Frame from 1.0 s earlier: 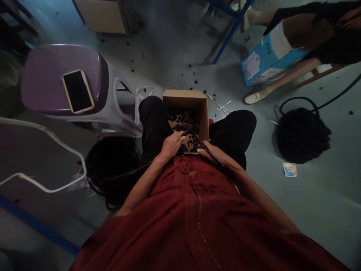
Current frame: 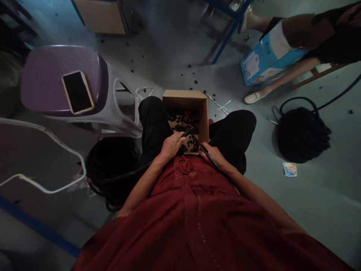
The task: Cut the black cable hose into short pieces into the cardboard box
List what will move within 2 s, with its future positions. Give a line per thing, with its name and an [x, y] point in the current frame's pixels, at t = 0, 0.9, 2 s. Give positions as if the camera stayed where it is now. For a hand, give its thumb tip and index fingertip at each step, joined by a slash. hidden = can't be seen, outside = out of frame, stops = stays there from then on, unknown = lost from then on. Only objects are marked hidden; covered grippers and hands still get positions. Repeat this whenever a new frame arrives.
black-handled scissors: [202, 148] [202, 147] [213, 136]
right hand: [200, 152]/[199, 150] [199, 152]/[197, 148] [207, 140]/[207, 139]

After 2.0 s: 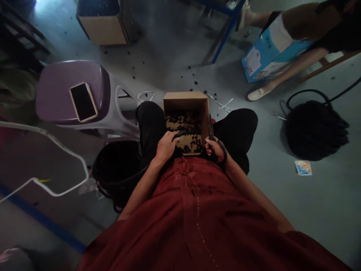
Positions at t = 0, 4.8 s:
black cable hose: [178, 135] [193, 154]
left hand: [178, 137]/[179, 134] [191, 158]/[194, 153]

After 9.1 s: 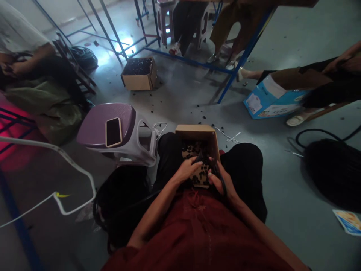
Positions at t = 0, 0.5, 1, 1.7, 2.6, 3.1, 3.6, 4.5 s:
black-handled scissors: [216, 163] [226, 151] [220, 154] [218, 157] [208, 174] stops
black cable hose: [200, 158] [195, 153] [203, 164] [196, 156] [195, 155] [195, 155] [196, 157] [196, 159]
left hand: [202, 163]/[204, 160] [196, 156]/[199, 151] [201, 169]/[204, 165] [194, 160]/[196, 157] unknown
right hand: [211, 174]/[210, 159] [214, 164]/[218, 155] [210, 164]/[213, 155] [210, 163]/[211, 157] [201, 176]/[202, 165] [201, 175]/[203, 166] [201, 175]/[203, 166] [207, 176]/[204, 169]

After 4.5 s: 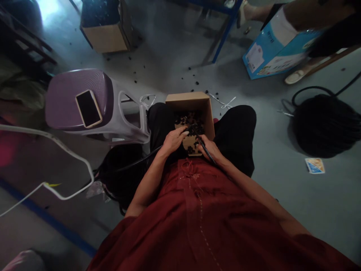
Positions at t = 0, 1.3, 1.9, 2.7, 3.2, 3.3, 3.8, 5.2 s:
black-handled scissors: [201, 143] [207, 132] [211, 127] [215, 128] [213, 129] [209, 133] [199, 145] [201, 145]
black cable hose: [187, 130] [191, 133] [196, 141] [196, 142] [186, 131] [181, 127] [182, 129] [186, 133]
left hand: [187, 133]/[189, 128] [189, 137]/[191, 132] [192, 146]/[196, 144] [191, 146]/[192, 148] [184, 136]/[187, 140] [179, 131]/[182, 135] [179, 133]/[182, 130] [185, 138]/[187, 134]
right hand: [199, 145]/[196, 139] [200, 138]/[201, 134] [202, 135]/[204, 130] [207, 133]/[207, 128] [206, 135]/[205, 131] [204, 139]/[203, 135] [196, 152]/[195, 143] [197, 150]/[195, 144]

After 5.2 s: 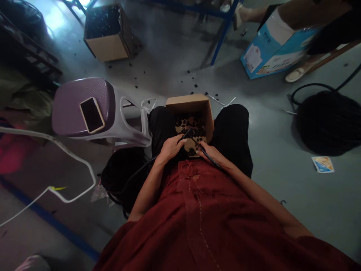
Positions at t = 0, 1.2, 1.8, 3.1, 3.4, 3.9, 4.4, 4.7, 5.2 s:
left hand: [185, 140]/[187, 136] [185, 139]/[184, 146] [184, 140]/[185, 145] [184, 140]/[187, 141] stops

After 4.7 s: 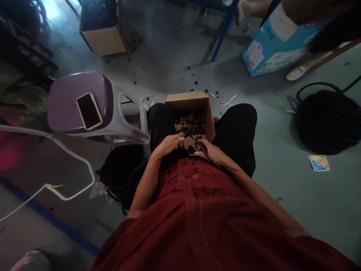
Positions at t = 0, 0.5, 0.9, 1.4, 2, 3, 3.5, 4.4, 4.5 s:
black-handled scissors: [201, 145] [201, 145] [201, 145] [202, 145] [201, 145] [202, 145] [202, 146] [206, 139] [207, 134]
left hand: [184, 138]/[187, 141] [184, 138]/[187, 139] [184, 138]/[187, 140] [184, 138]/[187, 140] [183, 139]/[185, 142] [185, 137]/[185, 144] [186, 142]/[184, 138] [185, 138]/[187, 134] [187, 138]/[189, 134]
right hand: [195, 153]/[197, 142] [196, 154]/[197, 141] [195, 154]/[197, 142] [196, 153]/[197, 142] [198, 151]/[197, 145] [199, 151]/[200, 148] [199, 151]/[200, 149] [201, 146]/[202, 142] [201, 144]/[202, 138]

